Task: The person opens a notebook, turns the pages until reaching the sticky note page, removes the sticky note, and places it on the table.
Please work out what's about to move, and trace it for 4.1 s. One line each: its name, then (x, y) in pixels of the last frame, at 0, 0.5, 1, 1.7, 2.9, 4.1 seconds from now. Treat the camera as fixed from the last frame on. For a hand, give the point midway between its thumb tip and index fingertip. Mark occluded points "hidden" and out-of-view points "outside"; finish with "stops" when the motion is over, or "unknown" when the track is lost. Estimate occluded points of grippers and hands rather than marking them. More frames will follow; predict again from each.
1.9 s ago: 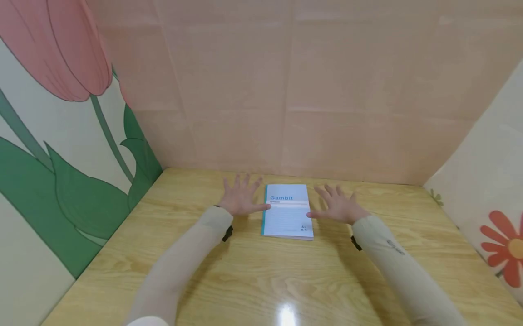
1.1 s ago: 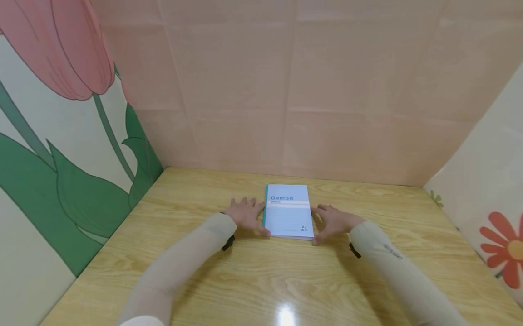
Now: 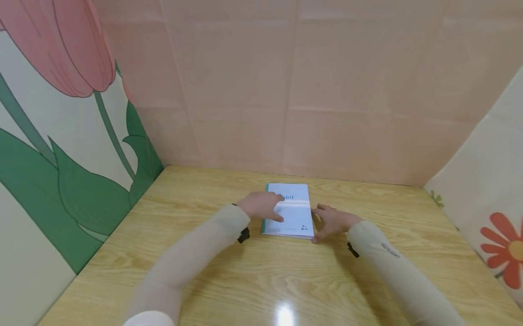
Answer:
light blue notebook with white pages: (288, 209) (288, 209) (289, 209) (289, 210) (287, 209) (273, 206)
left hand: (293, 212) (318, 228) (320, 236) (321, 235) (303, 201) (249, 199)

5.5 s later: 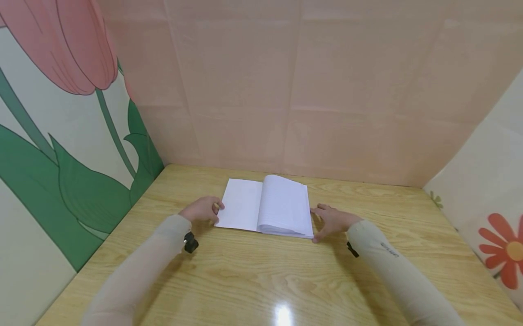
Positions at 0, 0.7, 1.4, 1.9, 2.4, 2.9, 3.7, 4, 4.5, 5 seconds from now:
left hand: (230, 216) (231, 214) (247, 185) (280, 187) (298, 211) (298, 225) (300, 230) (300, 229) (299, 223) (298, 224)

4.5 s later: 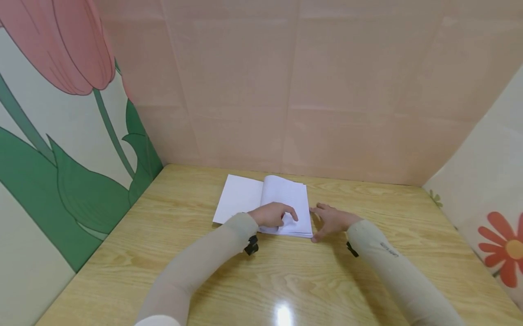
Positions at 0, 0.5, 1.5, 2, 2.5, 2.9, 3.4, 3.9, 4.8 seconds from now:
left hand: (299, 222) (297, 223) (275, 198) (249, 200) (236, 210) (232, 218) (231, 222) stops

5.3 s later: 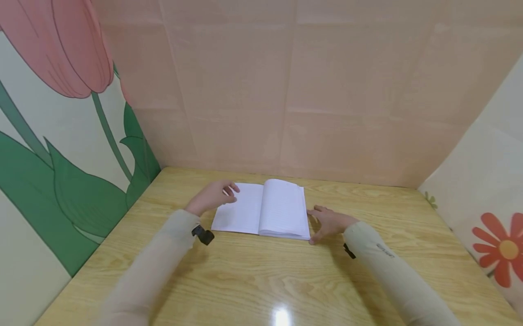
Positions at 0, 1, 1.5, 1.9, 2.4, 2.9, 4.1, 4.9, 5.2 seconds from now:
left hand: (247, 197) (298, 225) (298, 232) stops

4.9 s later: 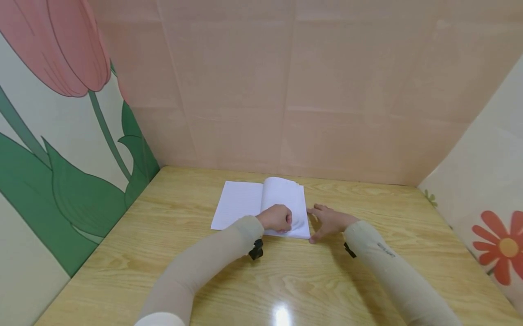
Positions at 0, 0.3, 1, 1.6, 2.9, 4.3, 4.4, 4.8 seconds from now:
left hand: (298, 229) (298, 228) (300, 224) (300, 225) (251, 203) (229, 227) stops

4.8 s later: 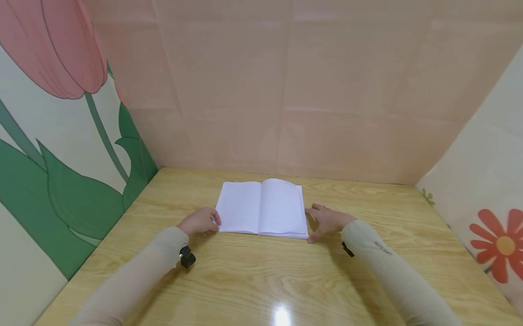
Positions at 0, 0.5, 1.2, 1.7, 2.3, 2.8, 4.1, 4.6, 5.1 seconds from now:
left hand: (227, 228) (228, 228) (227, 228) (226, 227) (262, 197) (298, 219) (299, 224) (305, 218) (304, 224)

